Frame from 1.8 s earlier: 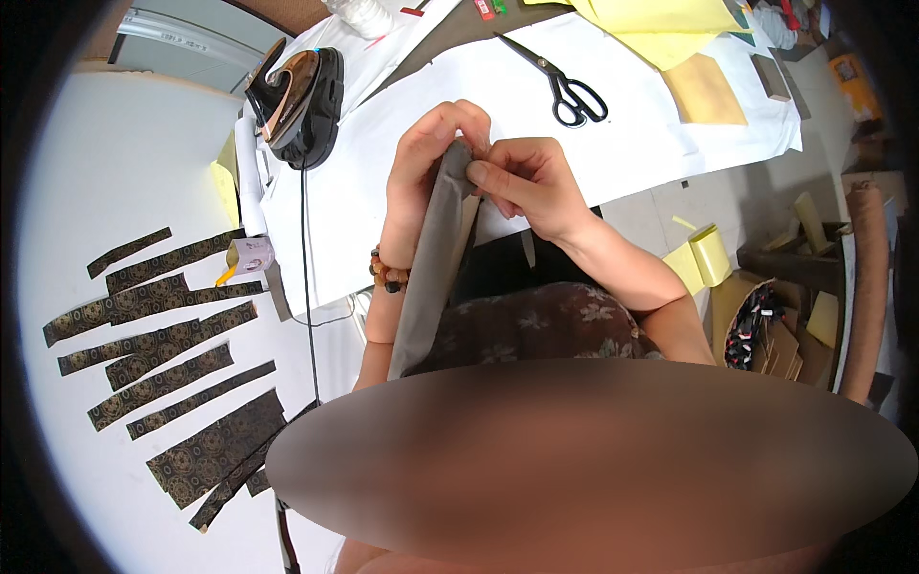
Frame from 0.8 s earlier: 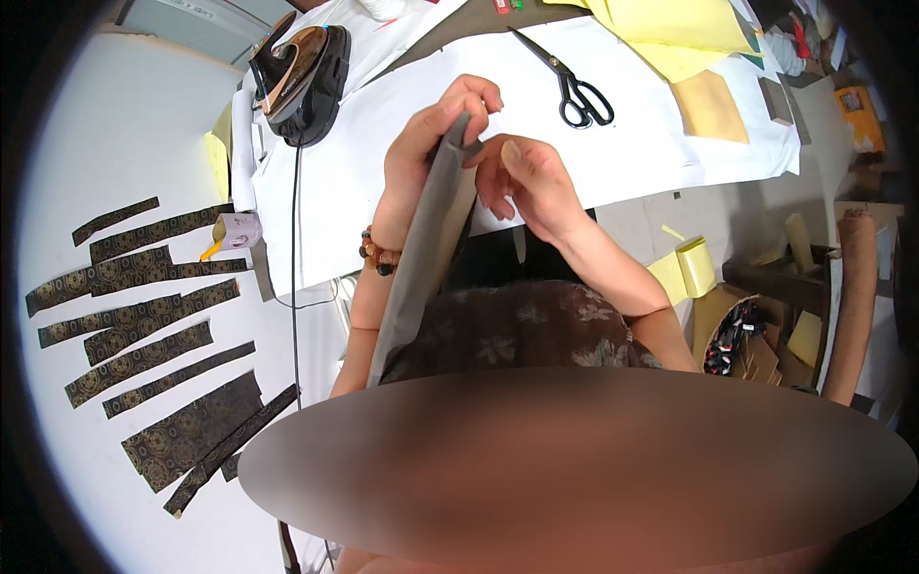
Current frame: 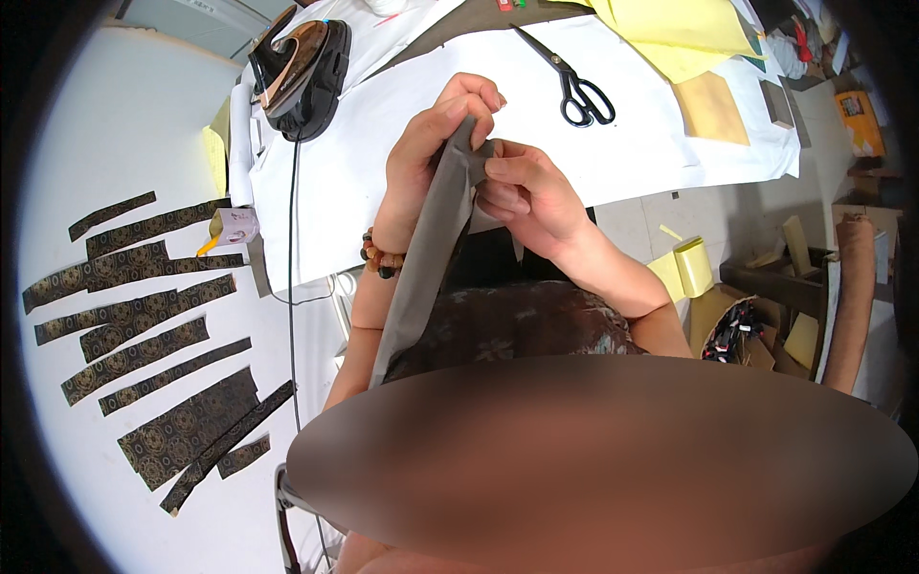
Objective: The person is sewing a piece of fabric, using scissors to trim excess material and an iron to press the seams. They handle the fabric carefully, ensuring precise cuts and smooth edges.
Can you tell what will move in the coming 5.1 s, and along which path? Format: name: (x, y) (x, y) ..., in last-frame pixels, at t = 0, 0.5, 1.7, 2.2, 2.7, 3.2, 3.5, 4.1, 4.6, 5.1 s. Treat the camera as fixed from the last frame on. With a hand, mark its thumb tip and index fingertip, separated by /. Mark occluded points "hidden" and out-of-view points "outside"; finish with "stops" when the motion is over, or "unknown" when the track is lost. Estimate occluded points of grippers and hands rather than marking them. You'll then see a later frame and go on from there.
left hand: (447, 99)/(459, 143) (451, 100)/(458, 144) (491, 139)/(498, 148) (482, 128)/(515, 144) (474, 129)/(510, 133) (477, 135)/(499, 136) (469, 124)/(496, 133) (474, 131)/(504, 84) (457, 105)/(500, 61) (452, 120)/(516, 126)
right hand: (487, 158)/(492, 175) (477, 154)/(482, 183) (486, 161)/(496, 178) (486, 171)/(489, 174) (499, 130)/(488, 157) (507, 155)/(515, 166) (487, 149)/(496, 157) (500, 125)/(491, 119) (458, 138)/(464, 118) (497, 134)/(486, 194)

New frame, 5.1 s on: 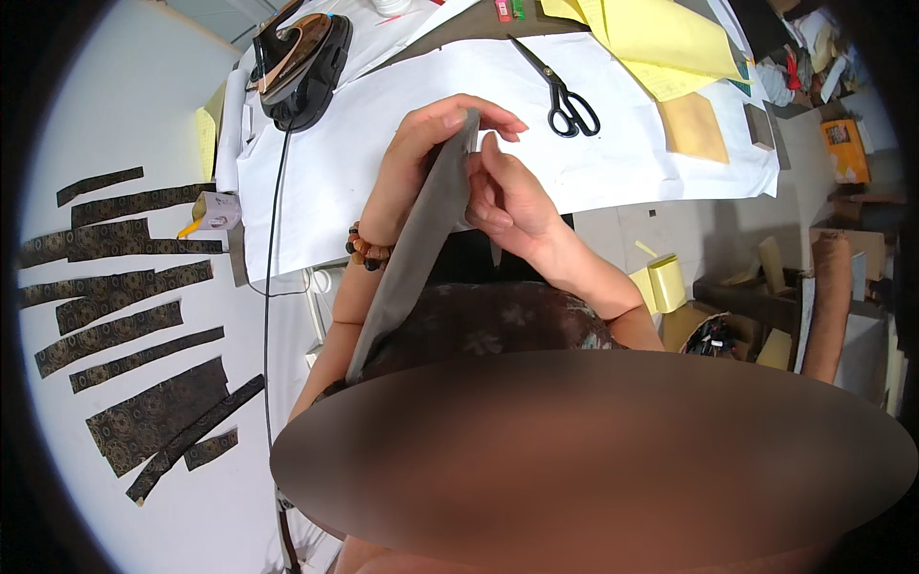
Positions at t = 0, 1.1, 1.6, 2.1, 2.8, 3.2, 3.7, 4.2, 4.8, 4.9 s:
gray fabric square with tan backing: (424, 232) (403, 237) (386, 209) (437, 169) (484, 186) (472, 205) (478, 188) (490, 168) (462, 162) (460, 163)
left hand: (452, 114)/(510, 126) (432, 88)/(432, 111) (361, 64)/(404, 55) (356, 271)/(374, 164) (440, 266)/(440, 215) (444, 265)/(450, 217) (452, 260)/(450, 213) (445, 250)/(440, 203) (445, 233)/(428, 185) (444, 234)/(428, 186)
right hand: (491, 134)/(475, 190) (440, 172)/(438, 184) (454, 137)/(447, 134) (510, 108)/(500, 96) (543, 82)/(533, 70) (499, 235)/(483, 157) (516, 197)/(498, 115) (577, 124)/(530, 156) (468, 180)/(468, 193) (471, 178)/(468, 194)

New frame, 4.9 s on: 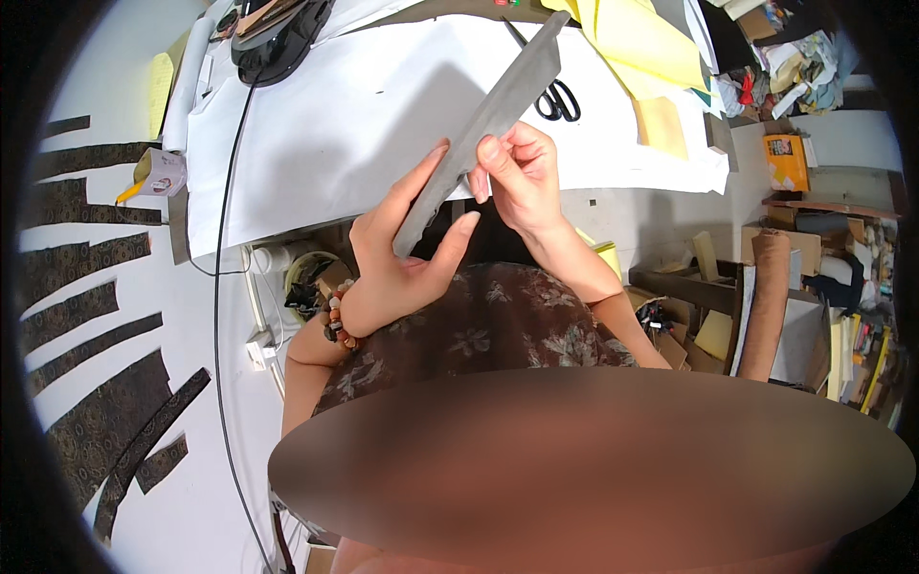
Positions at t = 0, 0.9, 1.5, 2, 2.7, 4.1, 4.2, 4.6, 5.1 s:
gray fabric square with tan backing: (478, 126) (457, 117) (433, 125) (394, 150) (385, 156) (391, 151) (393, 150) (387, 163) (385, 164)
black tailor scissors: (549, 83) (549, 83) (549, 83) (544, 72) (437, 136) (545, 65) (556, 67) stops
left hand: (448, 200)/(443, 145) (418, 184)/(409, 136) (371, 156)/(367, 119) (311, 166)/(294, 160) (314, 162)/(309, 159) (313, 168)/(311, 161) (314, 167)/(312, 160) (314, 166)/(311, 161) (309, 177)/(297, 166)
right hand: (488, 143)/(477, 160) (426, 160)/(446, 169) (409, 146)/(430, 141) (559, 119)/(569, 103) (475, 171)/(473, 149) (554, 107)/(560, 93) (567, 103)/(578, 84) (313, 151)/(331, 158) (315, 157)/(327, 157)

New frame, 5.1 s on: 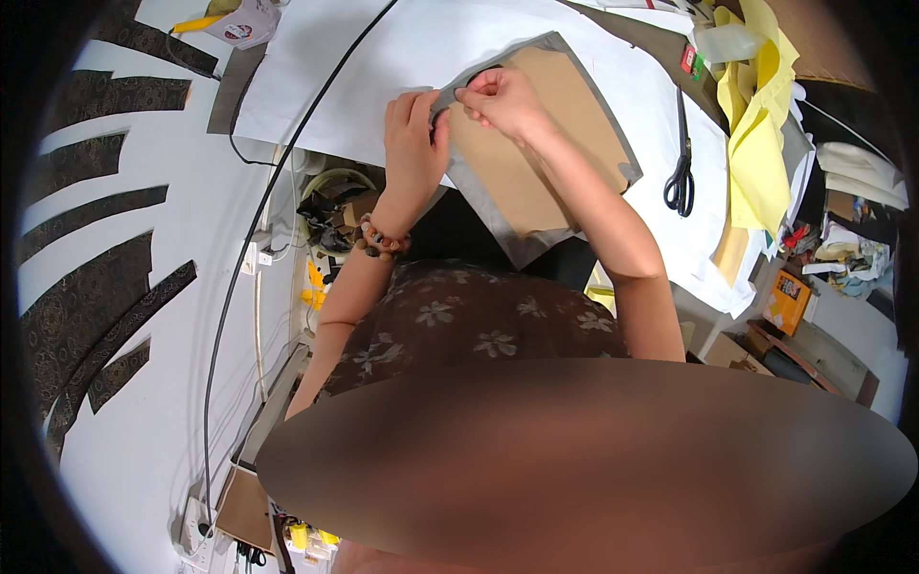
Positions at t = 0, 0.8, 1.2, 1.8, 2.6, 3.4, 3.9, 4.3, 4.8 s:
gray fabric square with tan backing: (528, 151) (537, 153) (555, 143) (563, 141) (651, 176) (675, 190) (683, 195) (676, 199) (672, 234)
left hand: (443, 115)/(437, 96) (459, 129)/(472, 98) (476, 94)/(461, 83) (498, 97)/(462, 87) (635, 174)/(620, 160) (633, 199)/(647, 183) (661, 202)/(650, 189) (629, 238)/(658, 203) (621, 243)/(634, 216)
right hand: (453, 94)/(464, 102) (485, 99)/(495, 102) (646, 180)/(647, 187) (555, 240)/(566, 216) (643, 210)/(636, 208) (653, 189)/(637, 198) (652, 199)/(637, 200) (664, 197)/(648, 203) (602, 283)/(659, 215)

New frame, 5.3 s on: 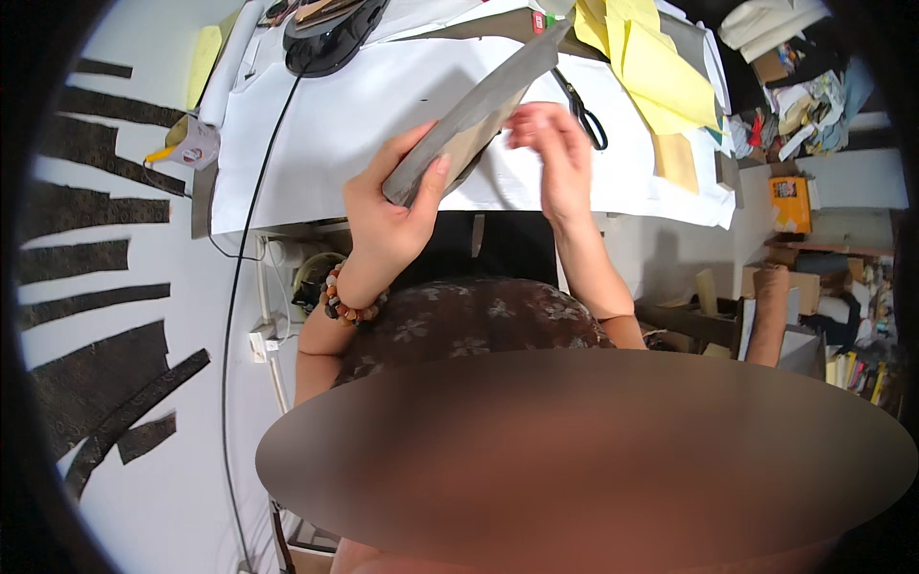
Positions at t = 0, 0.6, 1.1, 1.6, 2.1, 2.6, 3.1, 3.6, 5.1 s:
gray fabric square with tan backing: (474, 118) (494, 126) (483, 136) (481, 131) (483, 136) (478, 134) (470, 130) (426, 133) (450, 175)
black tailor scissors: (576, 100) (576, 100) (576, 100) (576, 100) (576, 100) (576, 100) (576, 100) (576, 101) (480, 138)
left hand: (440, 162)/(433, 129) (506, 87)/(497, 96) (483, 109)/(479, 85) (502, 87)/(484, 81) (507, 91)/(486, 80) (519, 66)/(502, 50) (532, 59)/(496, 51) (385, 44)/(392, 57) (395, 115)/(389, 118)
right hand: (537, 115)/(523, 114) (478, 113)/(475, 125) (512, 91)/(497, 99) (500, 91)/(492, 99) (524, 73)/(513, 89) (543, 68)/(521, 88) (528, 55)/(516, 70) (593, 113)/(592, 110) (503, 138)/(503, 155)

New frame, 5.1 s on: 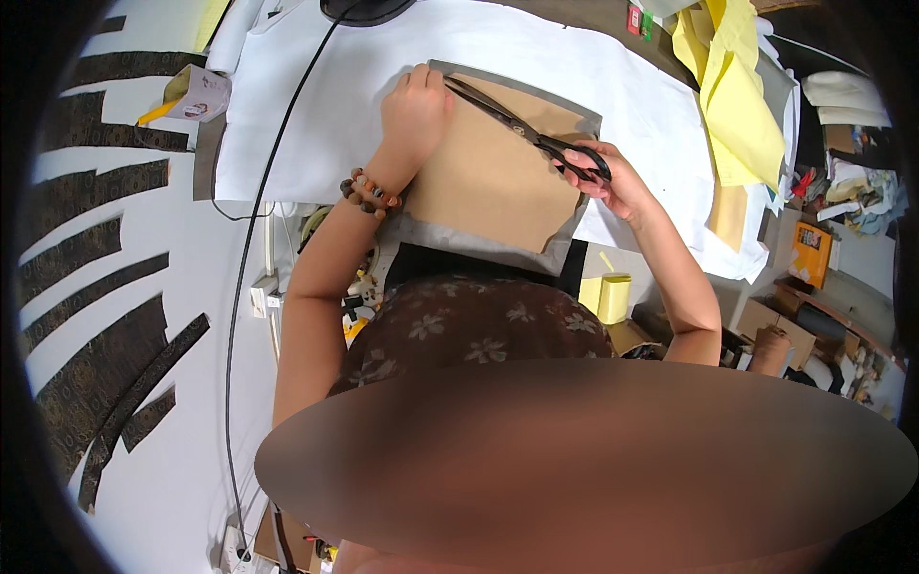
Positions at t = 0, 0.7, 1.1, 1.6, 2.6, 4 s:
black tailor scissors: (538, 139) (517, 129) (637, 114) stops
left hand: (444, 87)/(436, 89) (441, 98)/(438, 98) (433, 94)/(424, 92) (430, 87)/(423, 88) (431, 94)/(426, 93) (410, 92)/(409, 90)
right hand: (566, 150)/(559, 163) (543, 145)/(541, 160) (634, 151)/(637, 141) (517, 100)/(513, 87) (452, 90)/(450, 85) (468, 63)/(475, 65)

